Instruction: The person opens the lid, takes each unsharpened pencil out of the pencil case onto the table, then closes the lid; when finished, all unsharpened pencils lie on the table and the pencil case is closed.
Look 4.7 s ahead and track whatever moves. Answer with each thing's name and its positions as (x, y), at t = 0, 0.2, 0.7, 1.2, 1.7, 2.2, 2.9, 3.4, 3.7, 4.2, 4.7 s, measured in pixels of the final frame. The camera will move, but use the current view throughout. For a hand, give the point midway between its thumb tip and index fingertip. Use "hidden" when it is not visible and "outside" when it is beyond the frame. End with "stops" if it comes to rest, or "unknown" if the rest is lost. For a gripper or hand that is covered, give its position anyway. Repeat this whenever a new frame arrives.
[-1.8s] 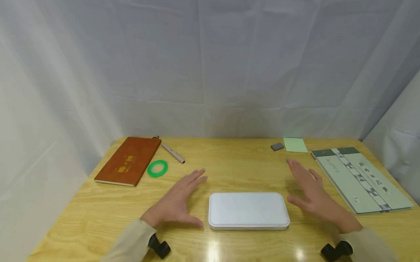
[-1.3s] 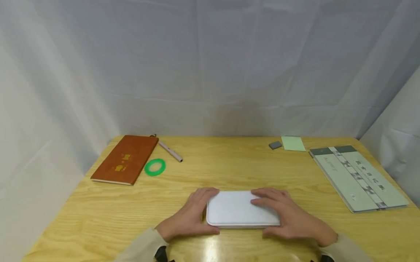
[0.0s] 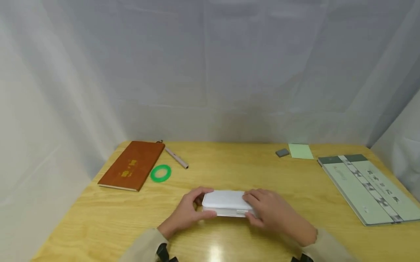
white hinged pencil case: (234, 203) (234, 204) (236, 207) (240, 202) (241, 195) stops
red pencil: hidden hidden hidden hidden hidden hidden hidden (241, 203) (248, 200) (310, 199) (312, 204)
right hand: (237, 201) (236, 201) (238, 202) (240, 178) (238, 161) (235, 163) (242, 199) (242, 200) (253, 197) (306, 197) (306, 201)

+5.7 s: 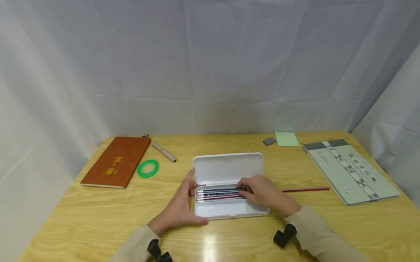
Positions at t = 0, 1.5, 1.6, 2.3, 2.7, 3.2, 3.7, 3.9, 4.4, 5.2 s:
dark blue pencil: hidden hidden hidden hidden hidden (230, 194) (243, 196) (291, 194) (301, 198) (299, 194)
right hand: (232, 190) (299, 193) (297, 191) (269, 183) (234, 189) (233, 191) (262, 194) (290, 194) (301, 193) (237, 189)

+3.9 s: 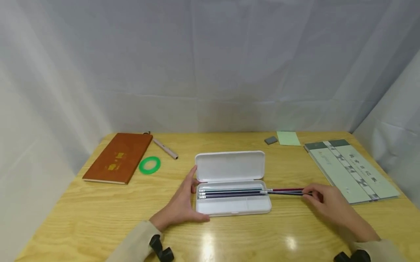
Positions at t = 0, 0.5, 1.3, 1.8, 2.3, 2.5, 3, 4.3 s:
dark blue pencil: (292, 193) (302, 196) (300, 192) stops
teal pencil: hidden (232, 191) (231, 190) (232, 191) (295, 187) (308, 198) (301, 196) (301, 194)
right hand: (291, 193) (302, 192) (239, 187) (239, 187) (299, 189) (312, 197) (297, 191) (279, 190)

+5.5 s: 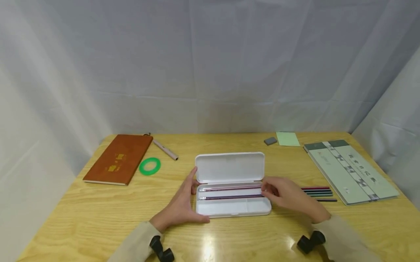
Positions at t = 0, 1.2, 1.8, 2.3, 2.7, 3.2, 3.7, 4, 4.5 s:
red pencil: (232, 188) (292, 198) (303, 202) (301, 197) stops
dark blue pencil: (232, 197) (232, 197) (232, 197) (232, 197) (232, 197) (233, 197) (237, 194) (273, 200) (306, 207)
right hand: (254, 191) (291, 198) (302, 200) (290, 192) (244, 194) (241, 196) (247, 194) (278, 197) (311, 206)

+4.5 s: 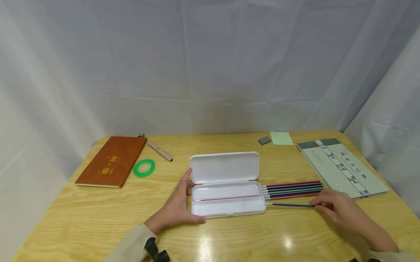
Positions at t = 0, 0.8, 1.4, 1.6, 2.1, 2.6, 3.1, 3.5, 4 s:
dark blue pencil: (300, 205) (297, 201) (296, 196) stops
red pencil: (227, 198) (227, 198) (227, 198) (227, 198) (227, 198) (228, 199) (241, 195) (289, 196) (299, 201)
right hand: (305, 204) (290, 198) (272, 194) (272, 191) (246, 187) (231, 197) (243, 194) (289, 198) (297, 200)

